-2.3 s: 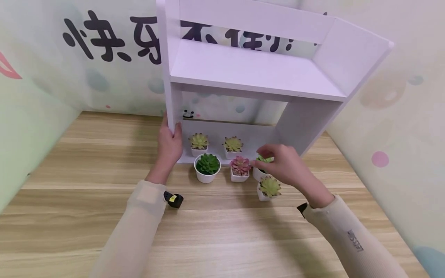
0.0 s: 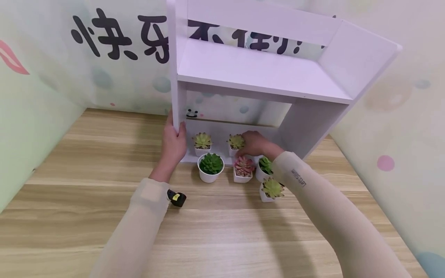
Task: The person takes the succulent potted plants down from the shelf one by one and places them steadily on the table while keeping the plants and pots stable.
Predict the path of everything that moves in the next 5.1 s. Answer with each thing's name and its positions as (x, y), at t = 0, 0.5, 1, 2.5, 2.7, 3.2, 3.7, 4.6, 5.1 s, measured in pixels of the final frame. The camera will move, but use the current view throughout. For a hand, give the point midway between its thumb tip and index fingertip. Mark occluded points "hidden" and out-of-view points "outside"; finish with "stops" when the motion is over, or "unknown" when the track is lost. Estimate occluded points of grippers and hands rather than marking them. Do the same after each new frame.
yellow-green succulent in white square pot: (236, 144) (239, 141) (248, 144) (244, 193) stops
right hand: (237, 149) (241, 150) (250, 155) (245, 200) (246, 199) (246, 197) (241, 198) (247, 189) (231, 171)

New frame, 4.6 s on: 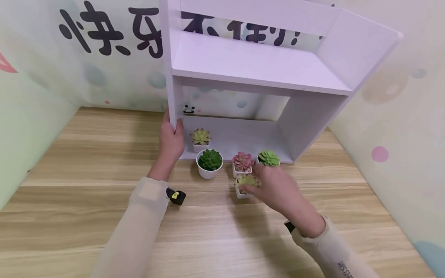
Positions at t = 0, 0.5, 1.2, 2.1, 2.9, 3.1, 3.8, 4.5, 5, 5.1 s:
right hand: (246, 184) (229, 167) (219, 138) (208, 141) (204, 142) (206, 142) (204, 139) (201, 136) (207, 141) (208, 143)

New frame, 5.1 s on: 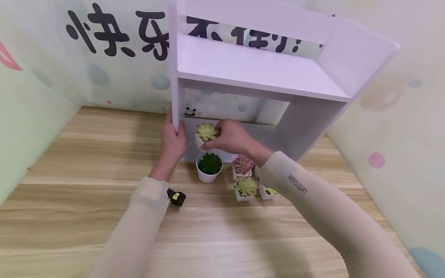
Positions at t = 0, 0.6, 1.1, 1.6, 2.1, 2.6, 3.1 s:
yellow-green succulent in white square pot: (206, 135) (210, 153) (216, 171) (213, 190) (212, 194) stops
right hand: (209, 145) (213, 164) (215, 179) (212, 199) (212, 206) stops

